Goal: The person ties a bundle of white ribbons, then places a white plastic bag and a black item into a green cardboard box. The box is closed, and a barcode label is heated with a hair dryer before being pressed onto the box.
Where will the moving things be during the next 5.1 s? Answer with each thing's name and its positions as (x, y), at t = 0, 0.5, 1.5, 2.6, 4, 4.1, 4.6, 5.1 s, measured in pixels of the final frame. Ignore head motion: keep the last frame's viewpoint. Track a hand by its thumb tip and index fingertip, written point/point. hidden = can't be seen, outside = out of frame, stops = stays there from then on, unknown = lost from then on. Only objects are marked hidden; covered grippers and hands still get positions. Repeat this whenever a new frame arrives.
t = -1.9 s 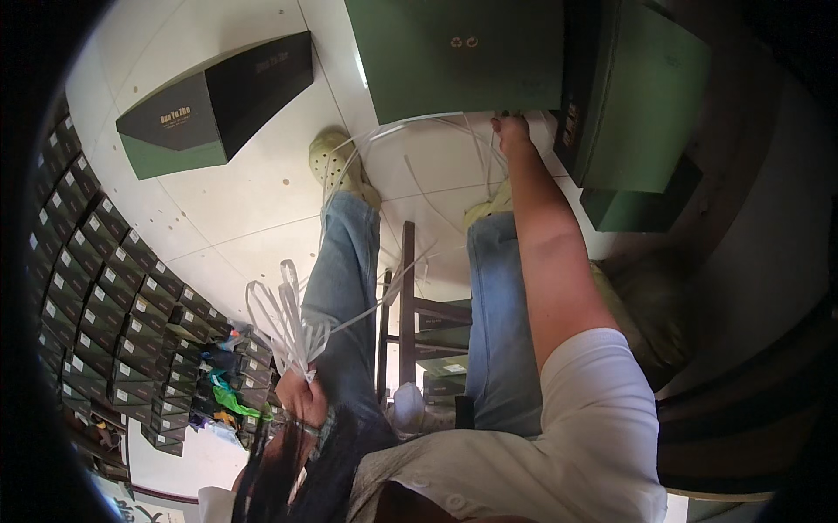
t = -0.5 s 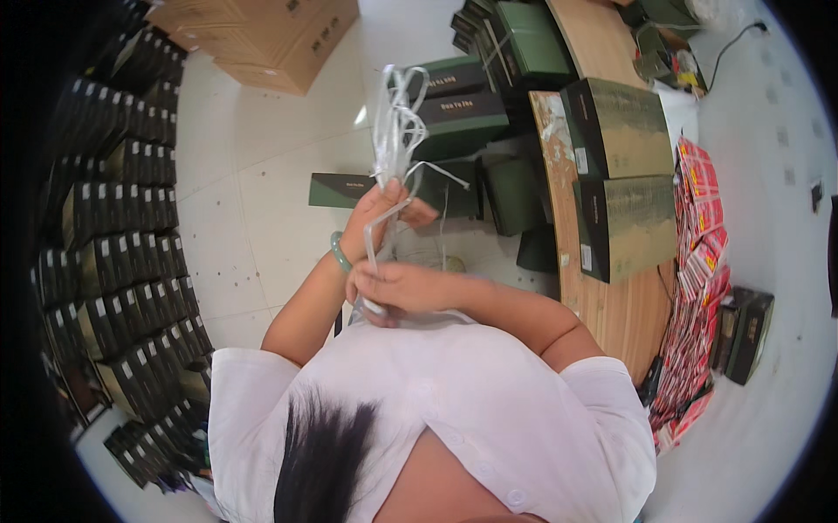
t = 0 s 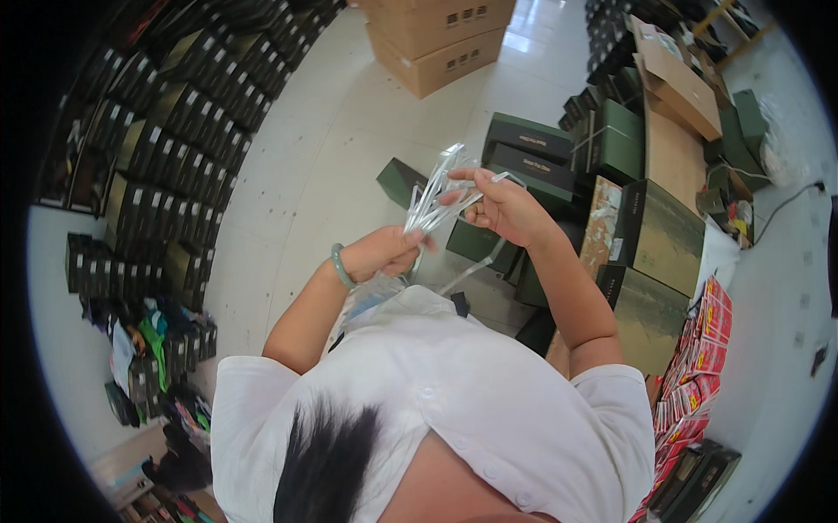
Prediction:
bundle of white ribbons: (424, 216) (183, 287) (208, 156) (433, 12) (306, 90) (309, 88) (313, 56) (266, 97)
left hand: (416, 226)/(428, 252) (168, 259)/(172, 262) (225, 151)/(224, 161) (449, 16)/(451, 20) (314, 103)/(306, 102) (323, 98)/(316, 100) (315, 55)/(312, 58) (289, 59)/(293, 67)
right hand: (477, 172)/(450, 179) (480, 263)/(479, 266) (406, 184)/(408, 186) (451, 14)/(452, 18) (310, 82)/(312, 98) (305, 80)/(302, 114) (324, 53)/(334, 69) (248, 126)/(252, 133)

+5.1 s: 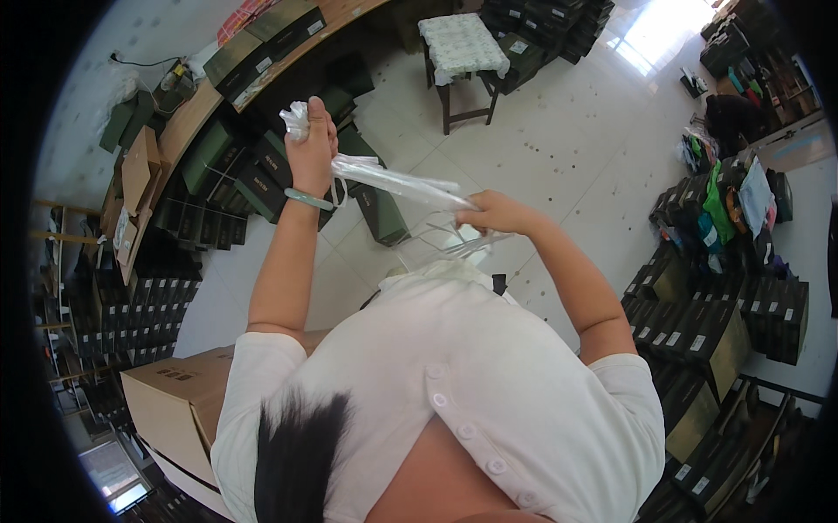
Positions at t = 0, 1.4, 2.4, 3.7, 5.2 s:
bundle of white ribbons: (399, 186) (541, 167) (588, 188) (562, 177) (532, 227)
left hand: (313, 97)/(326, 128) (557, 87)/(541, 114) (584, 197)/(569, 199) (558, 110)/(557, 120) (582, 197)/(560, 225)
right hand: (458, 209)/(465, 219) (512, 187)/(520, 150) (609, 189)/(608, 205) (560, 205)/(552, 200) (543, 261)/(548, 258)

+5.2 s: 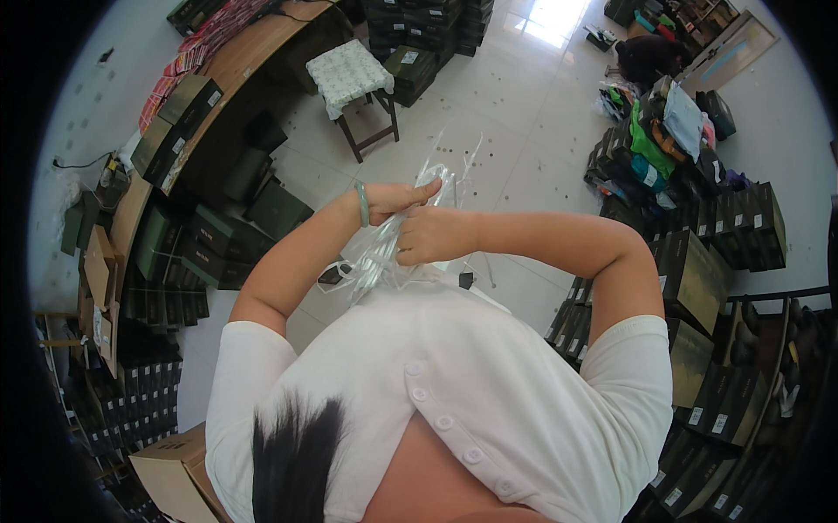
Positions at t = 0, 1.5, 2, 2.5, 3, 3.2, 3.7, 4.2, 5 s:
bundle of white ribbons: (397, 229) (412, 183) (400, 175) (388, 176) (383, 165) (400, 163) (410, 191) (418, 176) (379, 155)
left hand: (440, 183)/(432, 218) (428, 152)/(428, 149) (411, 143)/(420, 138) (375, 112)/(377, 126) (351, 126)/(356, 127) (323, 148)/(308, 141) (435, 195)/(425, 185) (432, 146)/(430, 155) (352, 112)/(362, 133)
right hand: (417, 257)/(418, 253) (429, 136)/(414, 143) (404, 123)/(404, 118) (378, 204)/(379, 180) (403, 198)/(405, 201) (436, 181)/(443, 173) (420, 180)/(429, 171) (421, 118)/(401, 116) (399, 193)/(408, 195)

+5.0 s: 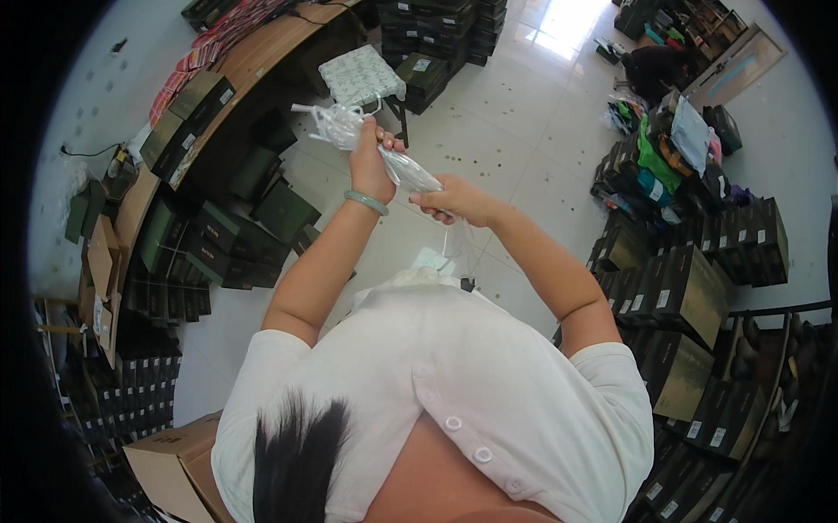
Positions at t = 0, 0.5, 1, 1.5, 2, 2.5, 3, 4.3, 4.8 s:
bundle of white ribbons: (393, 162) (412, 153) (426, 138) (481, 127) (411, 134) (418, 151) (421, 186) (386, 191) (391, 194)
left hand: (368, 118)/(377, 139) (379, 156)/(393, 153) (416, 148)/(440, 139) (442, 173)/(427, 160) (426, 116)/(437, 120) (443, 149)/(422, 142) (446, 194)/(436, 210) (395, 209)/(389, 215) (412, 220)/(416, 218)
right hand: (412, 201)/(421, 203) (456, 123)/(456, 122) (425, 112)/(490, 95) (486, 79)/(523, 71) (465, 106)/(432, 106) (434, 212)/(437, 212) (473, 163)/(474, 157) (446, 260)/(446, 260) (427, 225)/(426, 221)

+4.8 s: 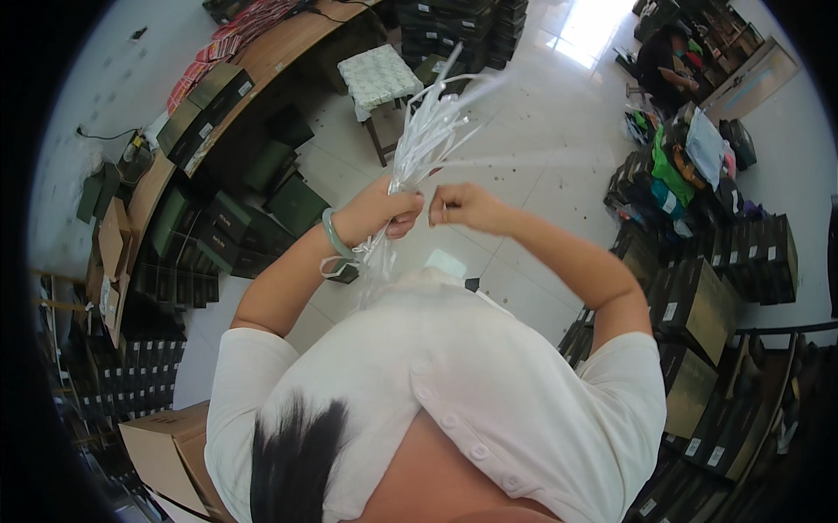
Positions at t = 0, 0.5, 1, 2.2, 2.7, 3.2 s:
bundle of white ribbons: (399, 190) (419, 223) (435, 245) (443, 277) (438, 295) (435, 299)
left hand: (418, 216)/(422, 214) (443, 237)/(436, 244) (443, 263)/(435, 251) (439, 295)/(428, 295) (433, 281)/(427, 300) (438, 318)/(426, 316)
right hand: (433, 223)/(434, 218) (427, 211)/(427, 207) (454, 247)/(449, 244) (440, 281)/(446, 264) (432, 283)/(437, 268) (438, 288)/(438, 276)

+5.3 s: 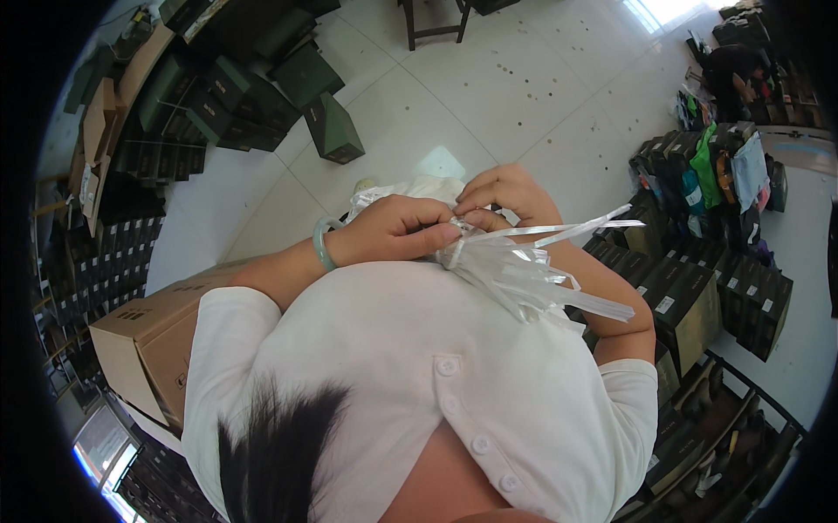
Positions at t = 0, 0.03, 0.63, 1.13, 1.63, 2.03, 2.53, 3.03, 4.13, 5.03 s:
bundle of white ribbons: (461, 245) (461, 244) (461, 241) (456, 239) (458, 237) (454, 241) (456, 246) (458, 237) (463, 225) (450, 211)
left hand: (452, 237)/(442, 248) (451, 235)/(441, 246) (457, 216)/(443, 232) (457, 213)/(452, 234) (459, 209)/(443, 231) (455, 215)/(443, 234) (460, 222)/(439, 240) (463, 215)/(442, 230) (452, 205)/(452, 201) (452, 251)/(450, 214)
right hand: (465, 218)/(466, 209) (466, 219)/(468, 210) (478, 246)/(471, 224) (500, 246)/(483, 239) (468, 220)/(468, 192) (465, 229)/(457, 192) (467, 236)/(466, 214) (472, 237)/(460, 220) (461, 218)/(465, 199) (457, 131)/(453, 138)

